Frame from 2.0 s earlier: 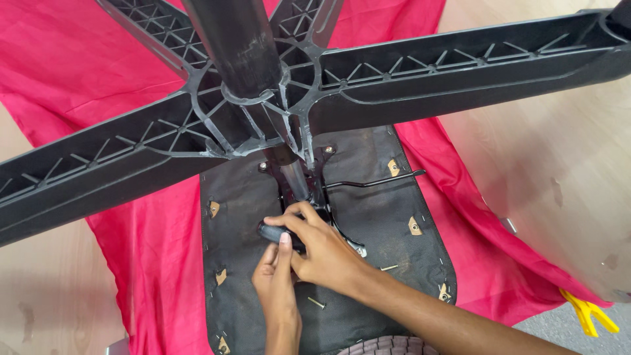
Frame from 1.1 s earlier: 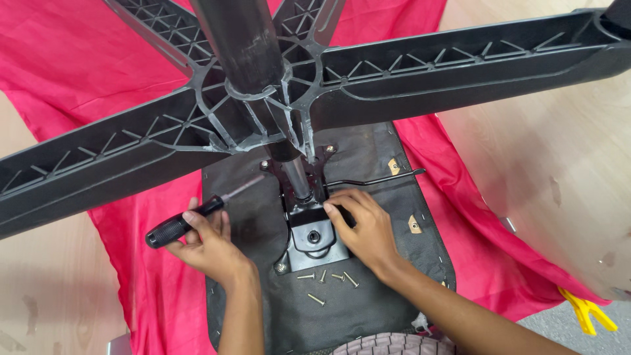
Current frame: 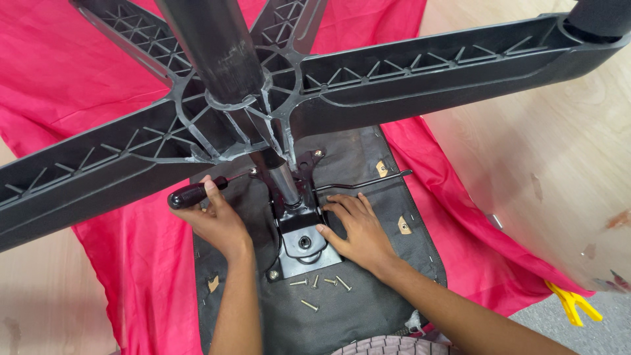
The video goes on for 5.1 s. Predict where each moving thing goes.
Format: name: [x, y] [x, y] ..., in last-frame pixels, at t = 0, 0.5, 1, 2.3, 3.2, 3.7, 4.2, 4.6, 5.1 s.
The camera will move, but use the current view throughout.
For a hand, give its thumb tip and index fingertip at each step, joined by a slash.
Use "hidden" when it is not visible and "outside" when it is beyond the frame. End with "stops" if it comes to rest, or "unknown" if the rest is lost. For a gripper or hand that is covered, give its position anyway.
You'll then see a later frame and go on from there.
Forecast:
black-handled screwdriver: [210, 187] [233, 165] hidden hidden hidden hidden hidden hidden hidden
left hand: [208, 183]/[192, 188] [223, 158]/[220, 160] [222, 144]/[221, 142] [221, 155]/[215, 156] [216, 155]/[216, 149] [212, 146]/[217, 148] [220, 156]/[220, 153] [209, 148]/[207, 144] [216, 147]/[215, 148]
right hand: [320, 229]/[327, 209] [299, 214]/[312, 183] [283, 205]/[294, 180] [288, 205]/[297, 181] stops

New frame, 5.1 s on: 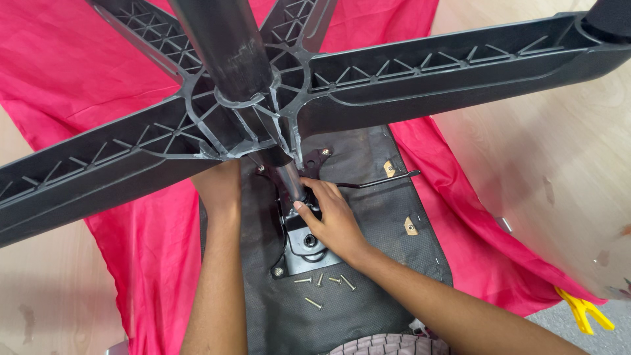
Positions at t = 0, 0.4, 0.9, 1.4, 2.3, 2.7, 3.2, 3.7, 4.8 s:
left hand: [225, 144]/[223, 145] [222, 148]/[223, 148] [221, 150]/[221, 150] [221, 144]/[218, 147] [228, 152]/[224, 153] [249, 150]/[239, 144] [241, 164]/[237, 155] [238, 157]/[219, 149] [236, 153]/[235, 154]

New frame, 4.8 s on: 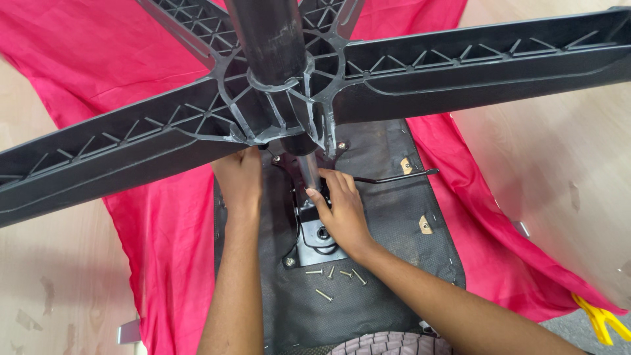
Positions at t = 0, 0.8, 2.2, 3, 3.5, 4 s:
left hand: [250, 143]/[249, 144] [249, 142]/[248, 136] [242, 137]/[243, 136] [241, 133]/[242, 132] [254, 135]/[251, 131] [246, 138]/[242, 133]

